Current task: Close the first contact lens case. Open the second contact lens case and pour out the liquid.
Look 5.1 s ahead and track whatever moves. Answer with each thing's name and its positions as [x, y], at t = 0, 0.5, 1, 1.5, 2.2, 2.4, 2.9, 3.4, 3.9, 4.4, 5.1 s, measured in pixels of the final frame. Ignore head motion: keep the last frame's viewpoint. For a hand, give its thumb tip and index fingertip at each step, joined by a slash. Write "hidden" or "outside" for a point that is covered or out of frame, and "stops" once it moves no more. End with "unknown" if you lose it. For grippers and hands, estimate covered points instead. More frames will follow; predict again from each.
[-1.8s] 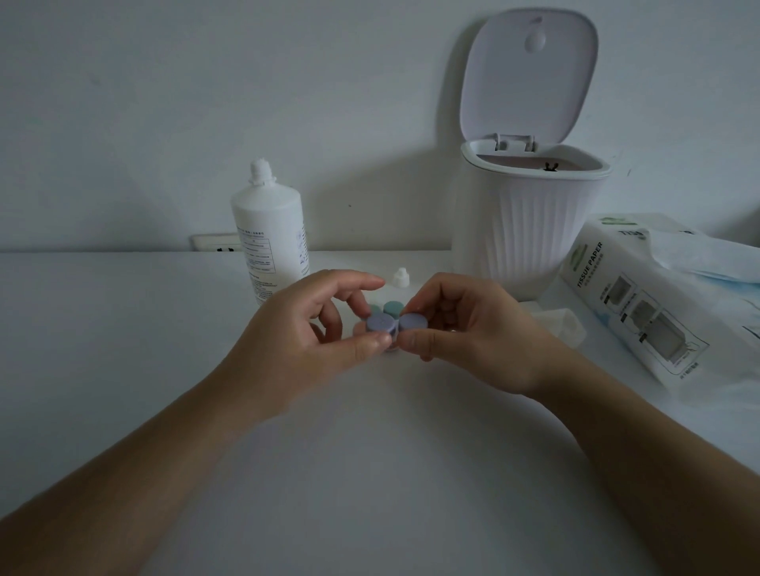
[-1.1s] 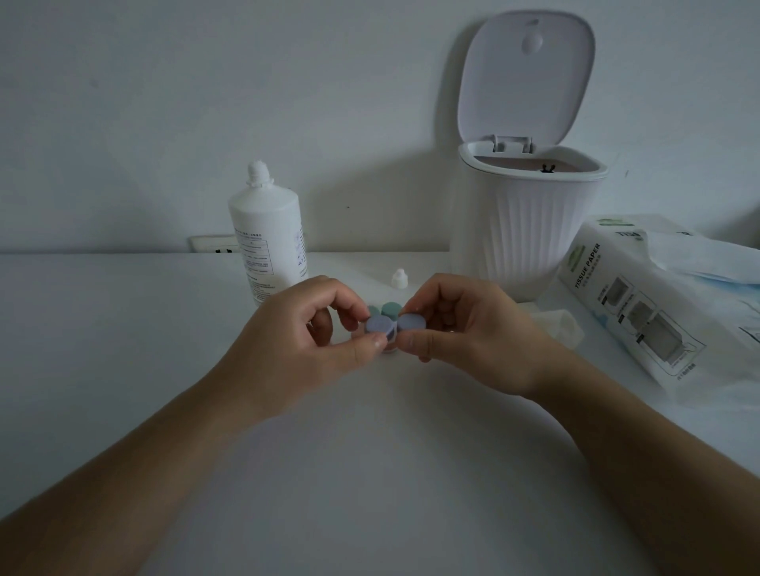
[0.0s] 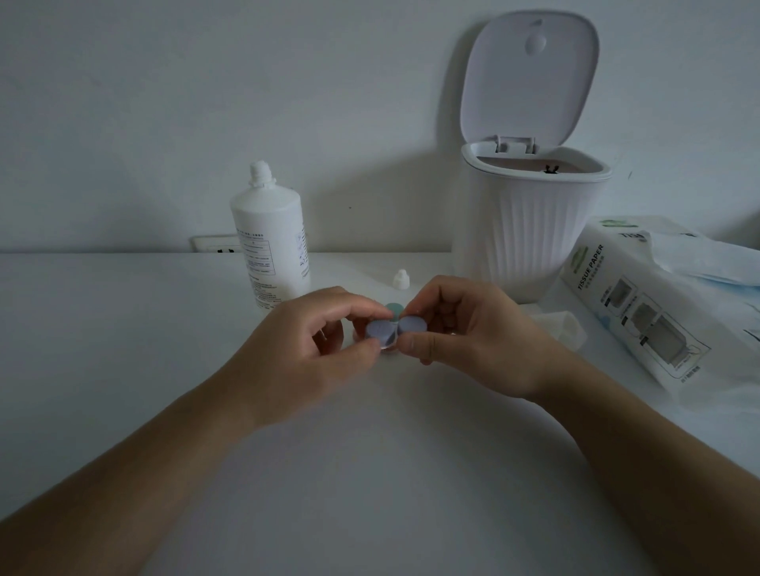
purple contact lens case: [397, 329] [397, 328] [396, 330] [392, 335] [390, 345] [391, 342] [385, 335] [347, 315] [215, 336] [207, 334] [206, 337]
left hand: [385, 341]/[395, 321] [385, 342]/[397, 310] [386, 347]/[381, 335] [389, 359]/[375, 338] [387, 371]/[377, 345] [384, 363]/[379, 341] [374, 353]/[381, 327] [342, 329]/[341, 307] [218, 346]/[210, 340] [207, 346]/[200, 341] [382, 349]/[377, 317]
right hand: [399, 343]/[406, 327] [400, 341]/[405, 327] [398, 340]/[405, 326] [397, 350]/[403, 330] [399, 360]/[402, 341] [398, 355]/[401, 337] [398, 349]/[395, 328] [407, 323]/[414, 326] [385, 334]/[399, 329] [383, 336]/[400, 334] [387, 351]/[398, 345]

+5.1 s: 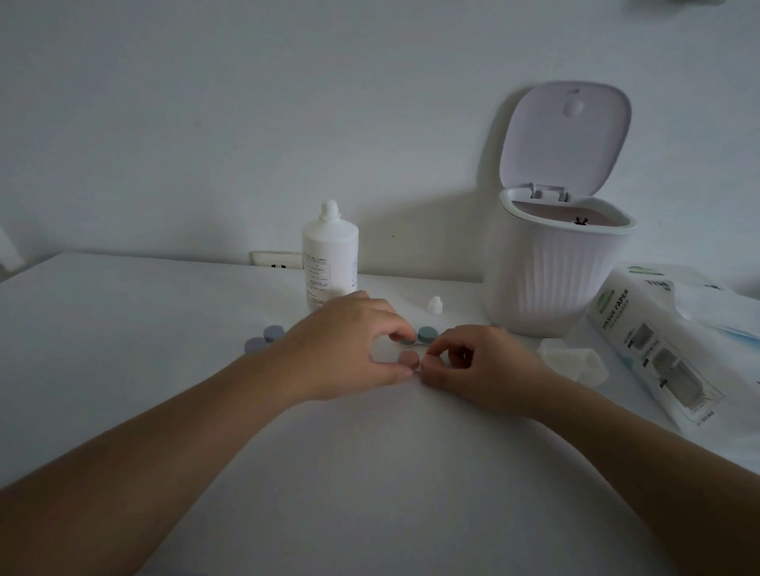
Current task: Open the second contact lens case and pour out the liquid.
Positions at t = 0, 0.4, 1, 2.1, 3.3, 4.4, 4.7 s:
white contact lens case base: [420, 368] [427, 377] [429, 381] stops
orange lens case cap: [432, 362] [440, 372] [442, 374] [440, 375] [443, 374] [461, 347] [461, 351]
orange lens case cap: [408, 359] [417, 368] [417, 373] stops
left hand: [421, 367]/[415, 338] [431, 378]/[427, 353] [430, 382]/[426, 368] stops
right hand: [421, 369]/[430, 365] [432, 378]/[436, 370] [430, 382]/[441, 375] [434, 378]/[436, 370] [441, 391]/[422, 357] [457, 353]/[459, 340] [456, 351]/[448, 331]

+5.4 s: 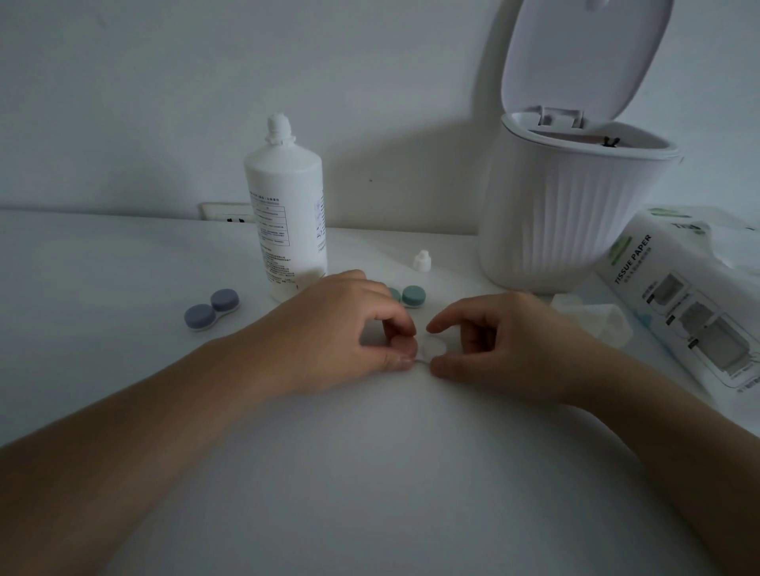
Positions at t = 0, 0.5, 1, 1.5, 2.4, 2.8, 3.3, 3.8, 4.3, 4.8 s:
orange lens case cap: [404, 346] [403, 345] [403, 346] [406, 346] [404, 347] [404, 347] [404, 347] [405, 346] [406, 345] [400, 319]
left hand: [420, 358]/[413, 337] [418, 355]/[414, 345] [419, 351]/[414, 346] [442, 369]/[411, 331] [422, 347]/[427, 316] [424, 347]/[392, 332] [421, 352]/[402, 329] [421, 352]/[419, 331] [423, 355]/[420, 326] [408, 328]/[427, 309]

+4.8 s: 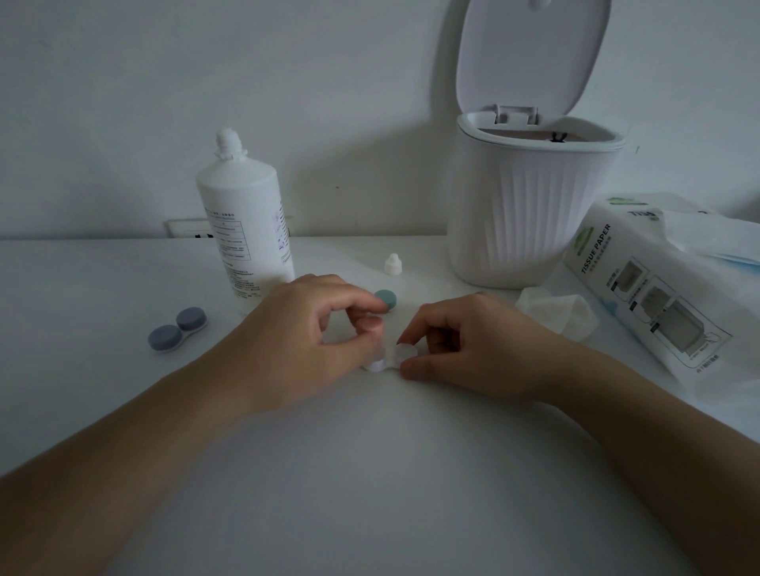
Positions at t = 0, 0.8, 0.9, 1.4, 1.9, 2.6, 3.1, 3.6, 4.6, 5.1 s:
white contact lens case base: [389, 359] [390, 358] [391, 357] [393, 353] [392, 352] [384, 339] [382, 317] [395, 240] [495, 106] [514, 110]
orange lens case cap: [369, 325] [353, 338] stops
crumpled white tissue: [558, 314] [558, 314] [558, 314] [558, 314] [558, 314] [524, 309] [499, 299] [505, 289] [525, 283] [526, 282]
left hand: [376, 334]/[394, 313] [369, 344]/[362, 329] [367, 339]/[369, 323] [393, 372]/[385, 352] [387, 369]/[383, 351] [379, 351]/[365, 341] [375, 329]/[368, 320] [387, 245]/[381, 236] [483, 120]/[486, 98] [501, 93]/[499, 115]
right hand: [401, 367]/[404, 351] [402, 366]/[402, 351] [403, 366]/[403, 352] [405, 362]/[402, 346] [423, 321]/[413, 304] [517, 305]/[538, 319] [482, 287]/[498, 310] [486, 282]/[495, 302] [495, 274]/[505, 302] [492, 276]/[506, 303]

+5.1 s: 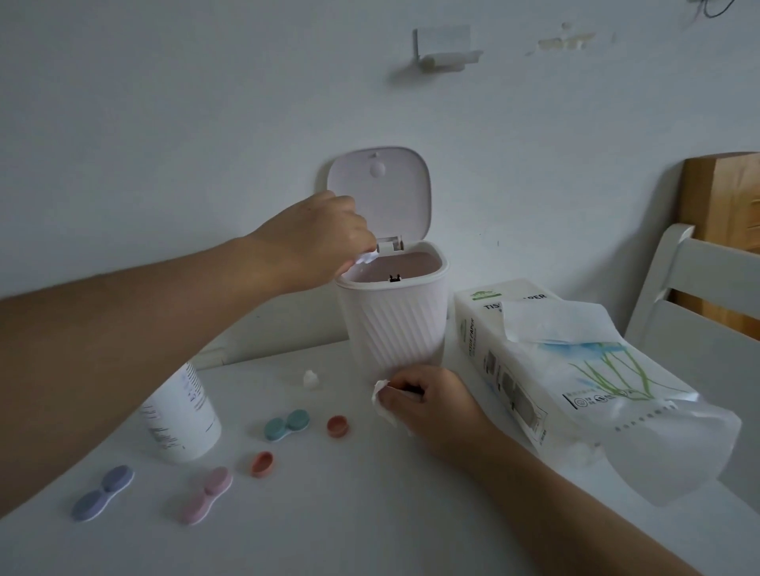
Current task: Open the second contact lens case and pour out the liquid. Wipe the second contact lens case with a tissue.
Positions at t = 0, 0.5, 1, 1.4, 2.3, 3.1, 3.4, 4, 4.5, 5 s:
white contact lens case base: [367, 255] [374, 250] [379, 255] [384, 260] [327, 426] [330, 430] [329, 432] [330, 434] [332, 442] [315, 422]
crumpled white tissue: [385, 399] [385, 398] [387, 400] [388, 400] [354, 403] [312, 453] [314, 466] [320, 460] [318, 439] [327, 421]
left hand: [354, 247]/[357, 260] [339, 231]/[345, 246] [348, 220]/[355, 242] [380, 242]/[365, 255] [317, 440]/[317, 427] [334, 445]/[330, 421] [330, 446]/[330, 419] [333, 450]/[331, 421] [347, 459]/[315, 453] [313, 419]/[319, 393]
right hand: [378, 385]/[401, 402] [379, 383]/[401, 403] [378, 383]/[400, 404] [379, 385]/[406, 402] [370, 386]/[377, 413] [340, 433]/[336, 444] [338, 448]/[335, 462] [341, 449]/[346, 463] [350, 420]/[353, 455] [354, 402]/[351, 411]

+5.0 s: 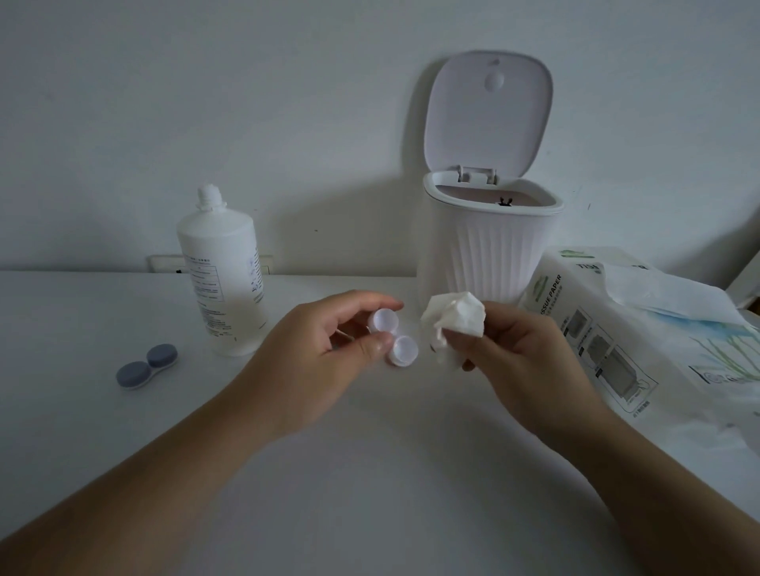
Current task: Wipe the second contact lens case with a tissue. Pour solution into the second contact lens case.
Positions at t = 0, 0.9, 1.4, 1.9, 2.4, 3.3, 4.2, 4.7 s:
white contact lens case base: [393, 337] [406, 356] [411, 353] [408, 355] [414, 345] [377, 311] [389, 338] [386, 350]
crumpled white tissue: [452, 323] [440, 347] [440, 368] [436, 379] [452, 328] hidden [545, 363] [545, 363]
left hand: [389, 335]/[405, 307] [420, 381]/[417, 324] [406, 364]/[420, 335] [405, 370]/[420, 337] [419, 365]/[401, 346] [380, 318]/[366, 305] [341, 283]/[346, 268] [208, 266]/[166, 205]
right hand: [446, 324]/[435, 335] [427, 348]/[423, 361] [429, 369]/[423, 387] [422, 381]/[422, 397] [446, 330]/[435, 341] [448, 325]/[444, 304] [391, 349]/[391, 340] [386, 360]/[390, 351]

